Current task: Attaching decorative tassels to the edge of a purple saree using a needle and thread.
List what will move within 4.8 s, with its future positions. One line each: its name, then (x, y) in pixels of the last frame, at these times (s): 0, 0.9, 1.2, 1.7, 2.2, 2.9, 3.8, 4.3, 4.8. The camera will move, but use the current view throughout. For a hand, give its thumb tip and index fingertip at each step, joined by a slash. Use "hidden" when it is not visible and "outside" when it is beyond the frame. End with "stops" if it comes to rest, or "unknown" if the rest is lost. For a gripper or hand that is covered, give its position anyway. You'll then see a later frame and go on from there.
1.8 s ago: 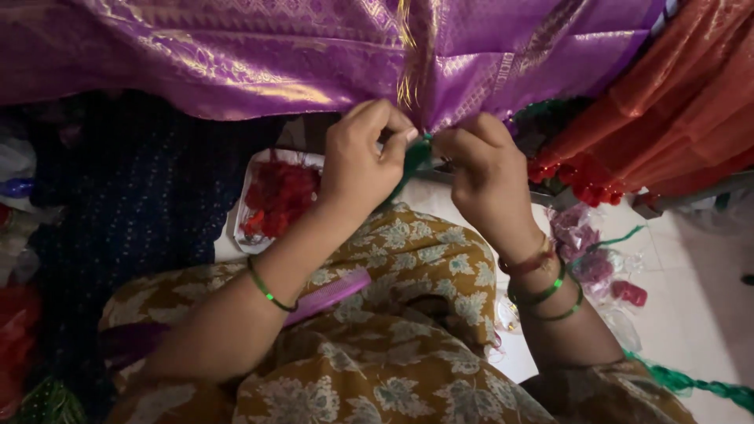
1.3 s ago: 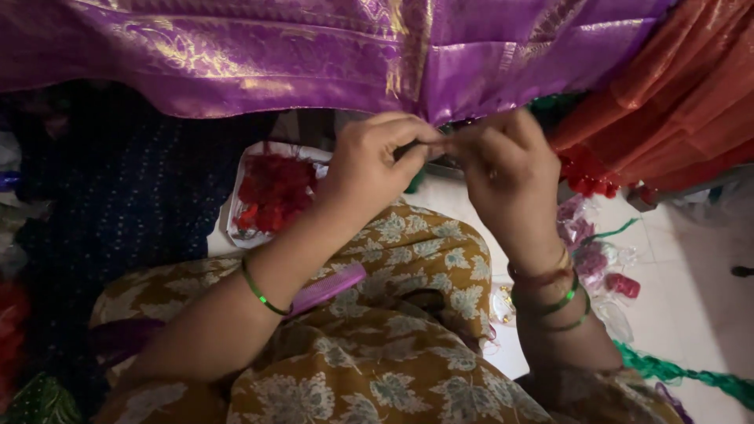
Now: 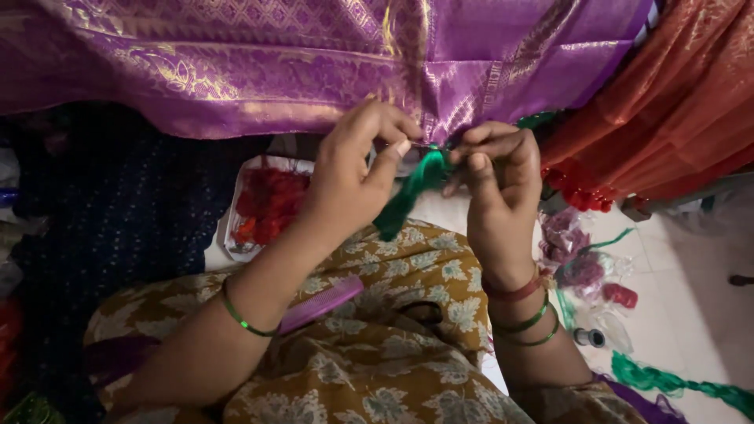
green thread bundle with needle: (410, 194) (406, 137) (406, 174) (406, 151) (402, 152) (405, 176) (377, 202) (343, 188) (325, 199)
black-handled scissors: (415, 312) (408, 313) (407, 313) (501, 253) (502, 223) (508, 174) (489, 237) (403, 311) (403, 311)
left hand: (403, 140)/(394, 144) (402, 157)/(399, 153) (406, 138)/(399, 140) (390, 144)/(384, 147) (384, 128)/(382, 126) (409, 143)/(410, 153) (376, 186)/(384, 186) (353, 143)/(374, 144) (322, 170)/(341, 176)
right hand: (470, 150)/(477, 148) (417, 289)/(410, 282) (450, 338)/(425, 309) (517, 319)/(527, 312) (520, 284)/(536, 280) (538, 220)/(551, 205) (515, 277)/(515, 264) (391, 256)/(377, 213) (353, 225)/(335, 216)

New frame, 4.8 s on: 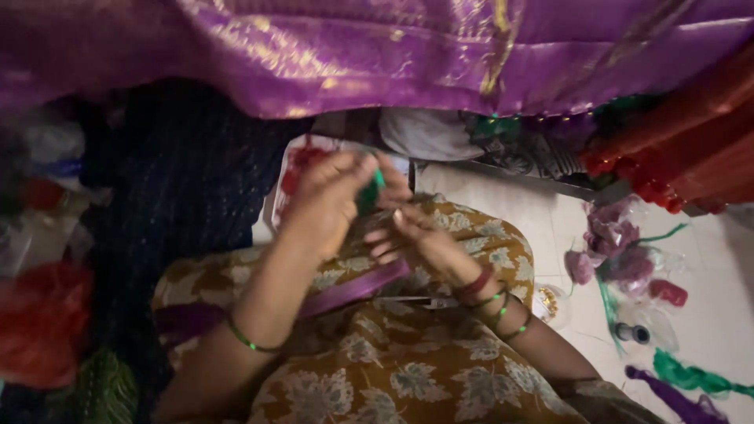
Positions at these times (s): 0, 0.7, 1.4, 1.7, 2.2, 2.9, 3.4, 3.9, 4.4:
green thread bundle with needle: (370, 188) (393, 181) (494, 223) (614, 243) (498, 234) (526, 213) (433, 180) (430, 201) (414, 217)
purple saree with gold pattern: (424, 52) (424, 52) (424, 52) (424, 52) (424, 52) (424, 52) (388, 61) (381, 63) (388, 63)
left hand: (369, 160)/(386, 166) (337, 189)/(340, 173) (417, 248)/(408, 249) (483, 141)/(477, 129) (515, 190)/(534, 171) (426, 170)/(419, 140) (438, 152)/(443, 155) (442, 152)/(446, 165) (444, 145)/(447, 172)
right hand: (394, 216)/(376, 206) (468, 159)/(478, 145) (645, 179)/(638, 167) (655, 219)/(644, 202) (525, 227)/(528, 219) (524, 195)/(525, 184) (460, 171)/(454, 169) (465, 168)/(461, 163) (464, 183)/(478, 183)

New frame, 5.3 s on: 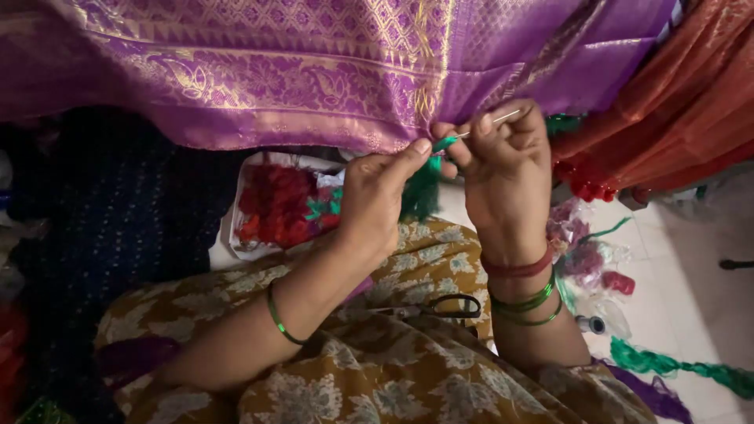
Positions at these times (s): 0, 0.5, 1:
green thread bundle with needle: (424, 183) (497, 92) (522, 170)
left hand: (422, 145)/(440, 155) (425, 129)/(441, 147) (426, 158)/(436, 155)
right hand: (488, 117)/(494, 119) (694, 8)/(679, 4) outside/(726, 140)

